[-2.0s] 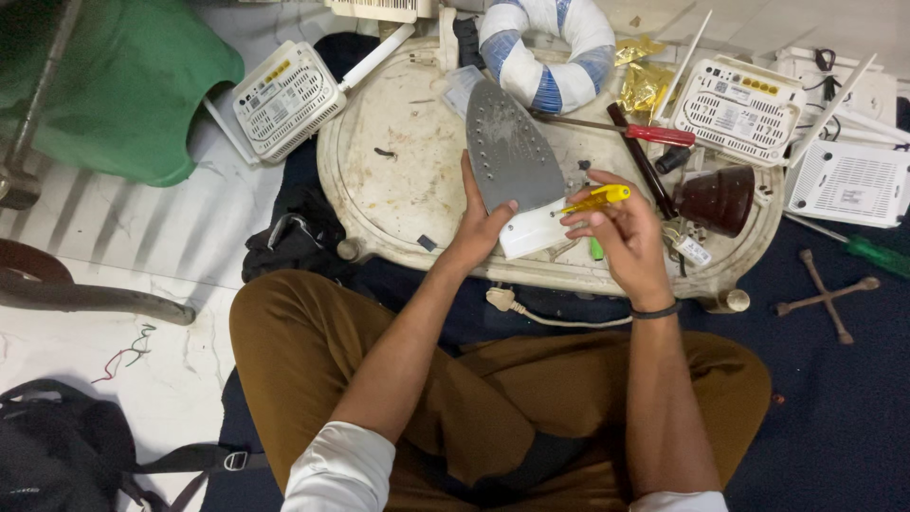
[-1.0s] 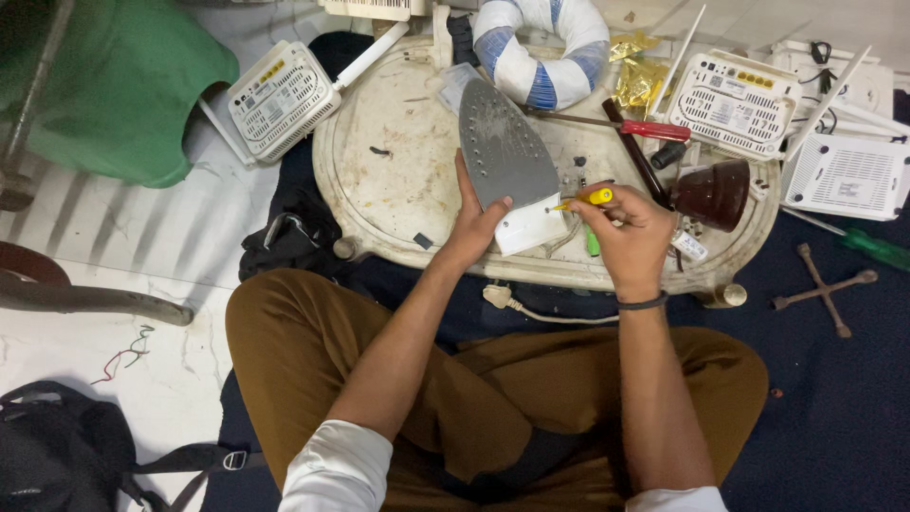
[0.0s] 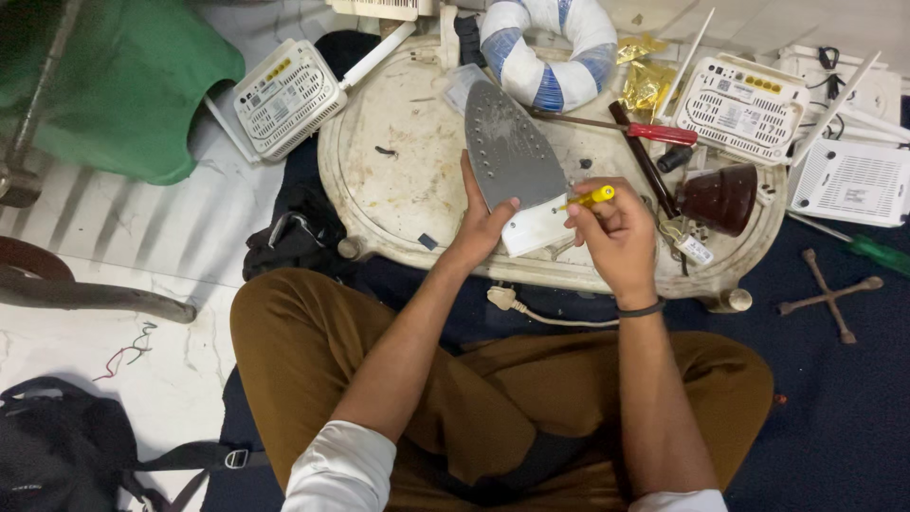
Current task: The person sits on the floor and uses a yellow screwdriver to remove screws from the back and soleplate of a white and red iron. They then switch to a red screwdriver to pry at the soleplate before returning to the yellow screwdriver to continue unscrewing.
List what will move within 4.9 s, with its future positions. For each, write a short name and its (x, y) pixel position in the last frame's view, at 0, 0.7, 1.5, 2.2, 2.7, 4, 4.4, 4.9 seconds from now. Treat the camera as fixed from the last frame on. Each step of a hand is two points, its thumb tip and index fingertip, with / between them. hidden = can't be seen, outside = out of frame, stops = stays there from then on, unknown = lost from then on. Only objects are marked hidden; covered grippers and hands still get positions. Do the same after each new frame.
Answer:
right hand: (571, 209)/(578, 187) (590, 207)/(583, 182) (587, 192)/(596, 186) (598, 191)/(606, 170) (607, 196)/(598, 176) (591, 195)/(614, 153) (620, 197)/(603, 163) (604, 209)/(597, 184)

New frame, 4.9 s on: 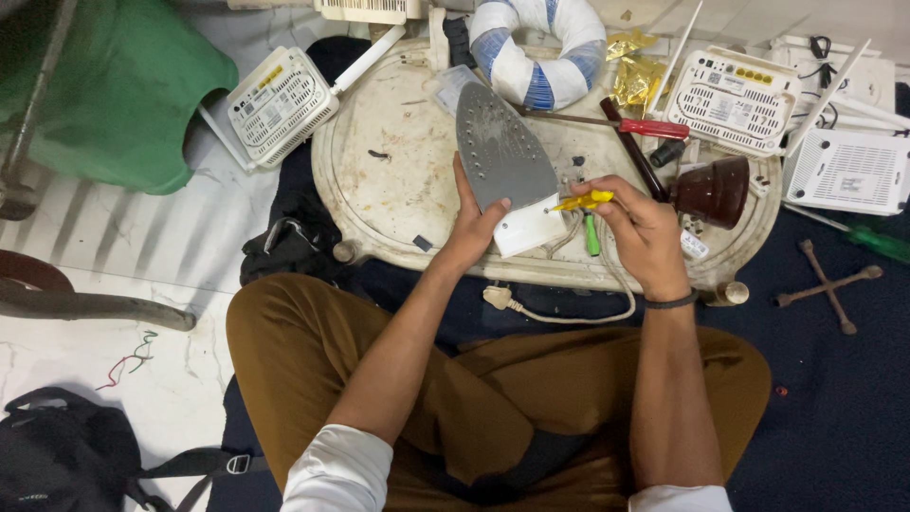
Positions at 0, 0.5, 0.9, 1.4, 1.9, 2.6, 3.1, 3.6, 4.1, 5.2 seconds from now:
right hand: (596, 207)/(588, 182) (588, 208)/(592, 184) (569, 210)/(587, 192) (570, 209)/(585, 189) (575, 212)/(578, 188) (562, 203)/(575, 197) (559, 200)/(584, 204) (563, 209)/(573, 189) (562, 221)/(557, 205) (556, 210)/(559, 196)

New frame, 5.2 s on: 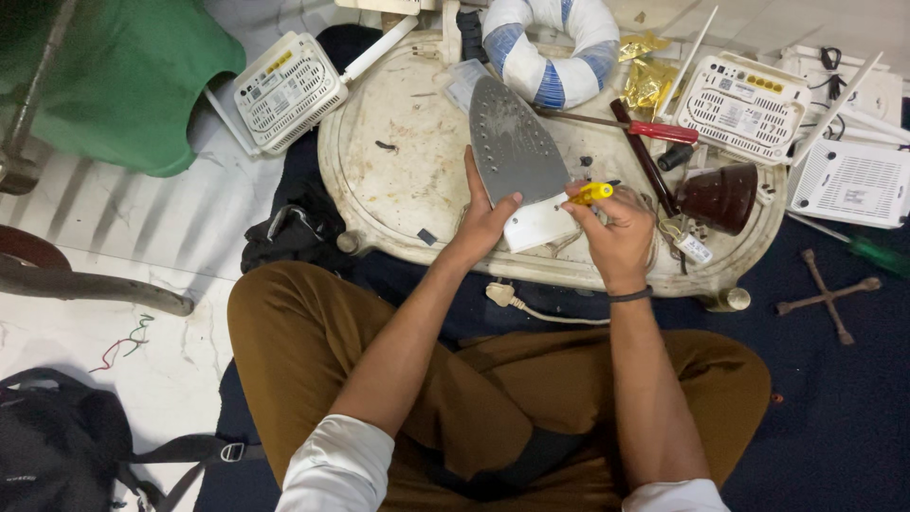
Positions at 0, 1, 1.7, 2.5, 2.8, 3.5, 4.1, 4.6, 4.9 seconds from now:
yellow screwdriver: (589, 195) (591, 189) (596, 193) (591, 198) (590, 201) (554, 214) (556, 211) (549, 212) (544, 219)
right hand: (568, 207)/(572, 192) (577, 208)/(575, 183) (574, 206)/(575, 193) (567, 207)/(574, 194) (568, 206)/(571, 193) (530, 223)/(533, 207) (532, 221)/(535, 207) (526, 222)/(531, 206) (515, 223)/(539, 215)

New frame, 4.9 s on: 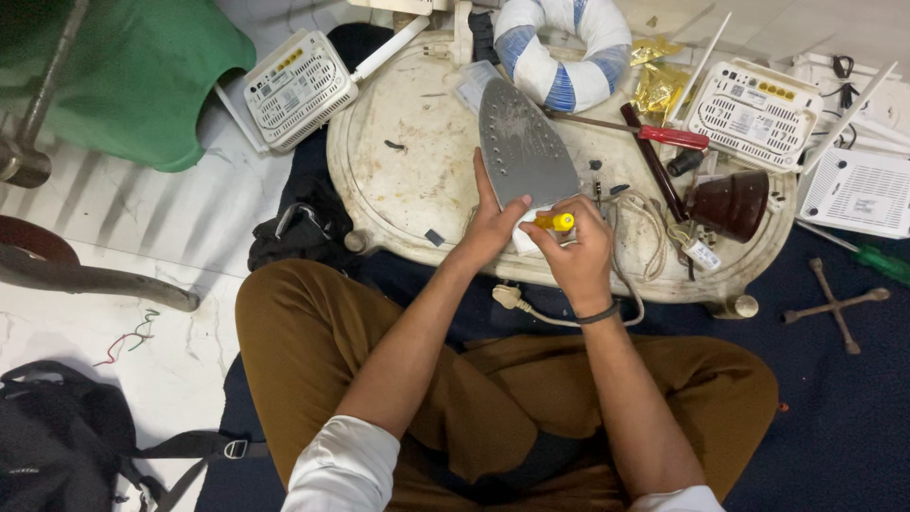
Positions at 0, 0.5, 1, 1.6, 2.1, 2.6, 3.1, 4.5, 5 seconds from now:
yellow screwdriver: (553, 222) (562, 215) (548, 229) (627, 202) (622, 210) (619, 207) (614, 197) (601, 200) (619, 197)
right hand: (524, 225)/(548, 217) (530, 222)/(546, 212) (520, 232)/(545, 222) (593, 203)/(600, 189) (594, 209)/(596, 202) (589, 210)/(594, 202) (582, 210)/(590, 187) (571, 202)/(588, 201) (581, 208)/(592, 187)

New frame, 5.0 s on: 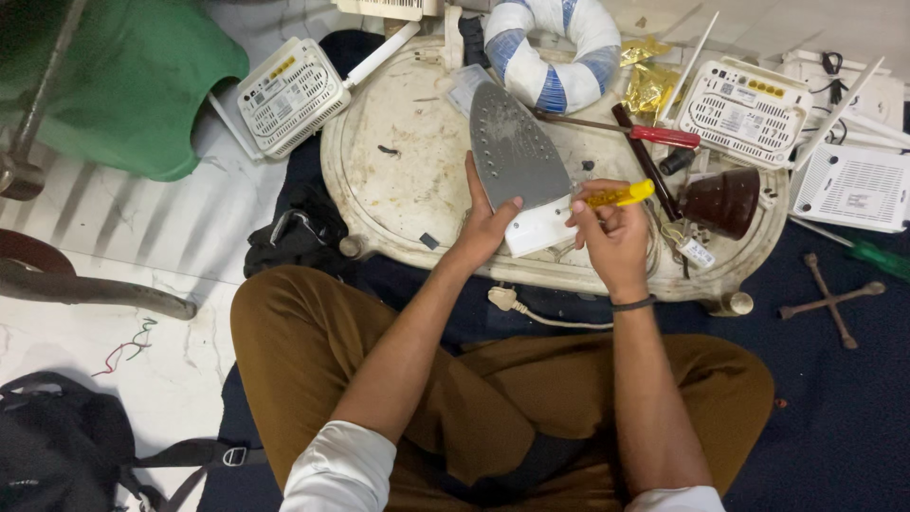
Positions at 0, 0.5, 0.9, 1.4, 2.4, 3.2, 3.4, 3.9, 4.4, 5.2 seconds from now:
yellow screwdriver: (613, 196) (611, 199) (608, 198) (603, 198) (602, 201) (596, 193) (598, 196) (597, 196) (609, 181) (586, 192)
left hand: (516, 201)/(467, 153) (516, 201)/(467, 153) (516, 201)/(466, 152) (516, 200)/(466, 152) (518, 201)/(467, 153) (517, 199)/(468, 151) (517, 198)/(466, 151) (515, 200)/(466, 154) (534, 218)/(471, 155) (528, 206)/(472, 156)
right hand: (575, 207)/(585, 186) (593, 202)/(589, 183) (591, 205)/(593, 183) (581, 201)/(591, 192) (587, 213)/(585, 190) (578, 206)/(577, 194) (573, 206)/(580, 192) (571, 205)/(580, 194) (592, 194)/(591, 187) (566, 202)/(570, 192)

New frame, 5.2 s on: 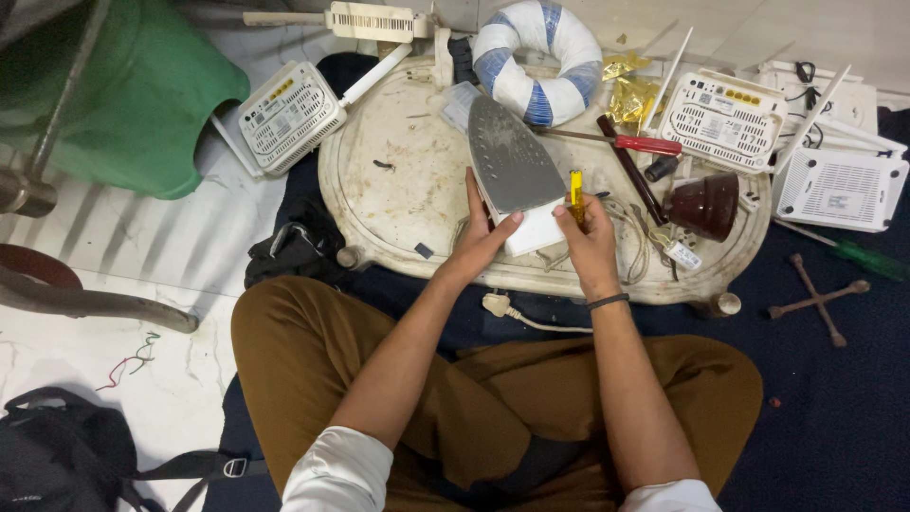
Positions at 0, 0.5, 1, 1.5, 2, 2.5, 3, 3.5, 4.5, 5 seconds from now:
white and red iron: (518, 176) (518, 176) (517, 176) (516, 177) (515, 175) (473, 172) (506, 193) (524, 189) (509, 199) (511, 200)
yellow screwdriver: (576, 199) (577, 192) (571, 192) (570, 194) (570, 198) (562, 212) (567, 219) (601, 219) (561, 224) (557, 235)
left hand: (520, 213)/(466, 167) (523, 225)/(466, 170) (523, 223)/(467, 172) (523, 223)/(465, 173) (484, 190)/(474, 170) (439, 194)/(473, 187) (450, 206)/(490, 198) (466, 193)/(497, 188) (508, 211)/(476, 173) (513, 213)/(480, 173)
right hand: (558, 210)/(561, 200) (561, 199)/(559, 200) (558, 203)/(556, 198) (555, 204)/(554, 207) (544, 217)/(549, 204) (547, 223)/(550, 204) (550, 229)/(541, 222) (553, 234)/(563, 196) (545, 234)/(549, 211) (542, 232)/(558, 215)

